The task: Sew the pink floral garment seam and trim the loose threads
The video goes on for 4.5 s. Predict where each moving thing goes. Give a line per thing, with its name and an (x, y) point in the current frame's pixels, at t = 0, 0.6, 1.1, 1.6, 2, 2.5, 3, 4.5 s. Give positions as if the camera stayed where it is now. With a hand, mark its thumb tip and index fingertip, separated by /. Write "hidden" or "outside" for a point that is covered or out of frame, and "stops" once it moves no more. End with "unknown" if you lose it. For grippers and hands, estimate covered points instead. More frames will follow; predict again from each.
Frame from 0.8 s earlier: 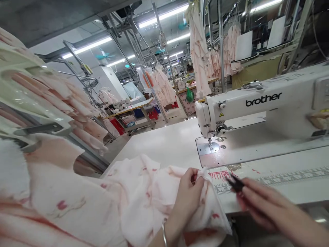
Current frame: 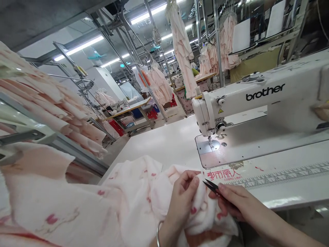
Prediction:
pink floral fleece garment: (149, 204) (148, 202) (150, 203) (148, 207) (147, 210) (147, 212) (140, 223) (151, 214)
black and red thread snips: (215, 189) (214, 186) (214, 184) (215, 192) (226, 182) (209, 189) (222, 182) (222, 201)
left hand: (200, 177)/(200, 180) (202, 177)/(201, 181) (208, 181)/(205, 190) (206, 190)/(204, 200) (201, 188)/(199, 195) (207, 201)/(207, 201) (203, 205)/(197, 218) (204, 195)/(206, 207)
right hand: (215, 183)/(215, 205) (215, 182)/(221, 207) (215, 185)/(214, 199) (213, 191)/(221, 208) (219, 189)/(221, 194) (208, 193)/(219, 197) (206, 195)/(214, 202) (230, 203)/(234, 229)

